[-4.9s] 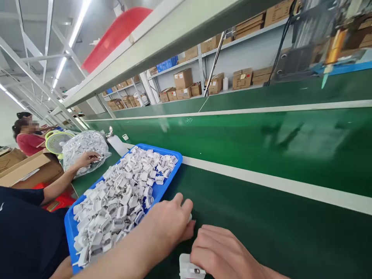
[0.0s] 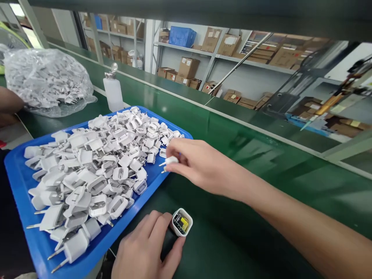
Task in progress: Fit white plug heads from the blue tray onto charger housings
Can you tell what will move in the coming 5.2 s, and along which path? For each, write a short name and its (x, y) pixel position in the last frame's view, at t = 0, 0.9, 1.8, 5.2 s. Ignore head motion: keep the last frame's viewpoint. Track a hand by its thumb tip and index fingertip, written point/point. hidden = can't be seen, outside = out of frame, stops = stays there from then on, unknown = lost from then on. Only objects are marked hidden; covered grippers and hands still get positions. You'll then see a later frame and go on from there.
white charger housing: (181, 222) (180, 229) (180, 230) hidden
white plug head: (171, 161) (186, 221) hidden hidden
left hand: (175, 233)/(175, 224) (184, 227)/(175, 232) (170, 233)/(173, 233) (95, 112)/(116, 115)
right hand: (166, 167)/(167, 164) (189, 220)/(184, 221) unknown

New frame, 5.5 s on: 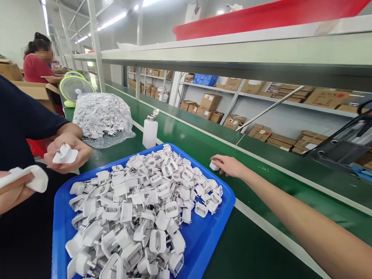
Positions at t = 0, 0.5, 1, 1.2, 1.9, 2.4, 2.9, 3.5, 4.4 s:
white charger housing: (214, 164) (235, 245) outside outside outside outside outside outside outside
white plug head: hidden hidden (216, 215) (207, 205) outside outside outside outside outside
right hand: (214, 162)/(210, 163) (242, 245)/(235, 252) (219, 227)/(215, 221) (200, 218)/(206, 220) outside outside outside outside outside

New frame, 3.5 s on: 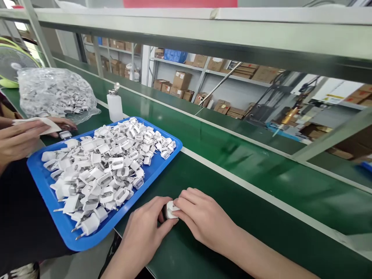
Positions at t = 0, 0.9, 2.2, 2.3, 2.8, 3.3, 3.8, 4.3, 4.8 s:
white charger housing: (168, 211) (169, 214) (174, 217) (174, 218) (174, 217) (175, 216) (175, 216) (172, 225) (177, 230)
white plug head: (173, 208) (178, 213) (188, 192) (187, 193) (198, 199) stops
left hand: (171, 216)/(174, 204) (168, 218)/(173, 214) (172, 220)/(175, 210) (172, 219)/(176, 209) (174, 218)/(177, 206) (176, 221)/(176, 207) (176, 221)/(178, 207) (175, 226)/(178, 213) (181, 230)/(182, 217)
right hand: (175, 206)/(179, 216) (172, 211)/(173, 208) (189, 184)/(185, 186) (188, 184)/(184, 187) (192, 194)/(190, 193) (185, 202)/(183, 209) (180, 208)/(180, 212) (179, 213)/(183, 224) (190, 221)/(196, 241)

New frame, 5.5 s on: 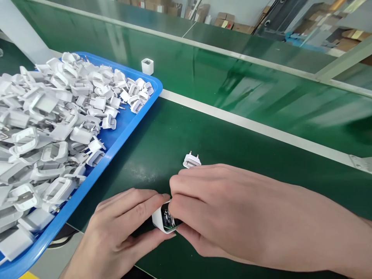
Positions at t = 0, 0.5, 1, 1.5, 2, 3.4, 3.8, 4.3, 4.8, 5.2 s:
white charger housing: (164, 218) (163, 213) (160, 215) (162, 214) (165, 202) (177, 214) (175, 213) (175, 210) (174, 211) (175, 216)
white plug head: (192, 160) (192, 160) (192, 160) (192, 160) (193, 162) (183, 214) (182, 210) (183, 208) (181, 209) (181, 210)
left hand: (165, 220)/(171, 207) (162, 219)/(167, 194) (160, 218)/(164, 203) (156, 218)/(165, 200) (152, 209)/(170, 200) (179, 213)/(179, 209) (178, 213)/(180, 210) (179, 211)/(179, 206) (181, 213)/(179, 210) (180, 218)/(179, 212)
right hand: (184, 214)/(206, 229) (174, 208)/(181, 212) (182, 213)/(182, 226) (176, 201)/(181, 209) (197, 167)/(191, 147) (191, 217)/(176, 220) (192, 209)/(176, 220) (195, 208)/(179, 214) (191, 209)/(184, 225) (191, 212)/(187, 231)

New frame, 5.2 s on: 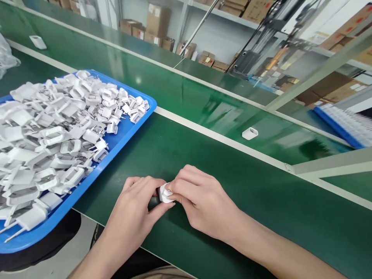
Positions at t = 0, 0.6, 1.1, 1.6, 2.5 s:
white charger housing: (164, 194) (175, 202) (232, 186) (265, 193) (182, 201)
white plug head: (168, 191) (183, 201) (254, 181) (314, 180) (299, 199)
left hand: (167, 199)/(166, 194) (174, 203)/(167, 190) (225, 188)/(228, 178) (304, 164)/(297, 151) (198, 207)/(185, 194)
right hand: (175, 189)/(172, 202) (180, 194)/(176, 201) (250, 176)/(244, 169) (318, 176)/(303, 174) (285, 197)/(295, 190)

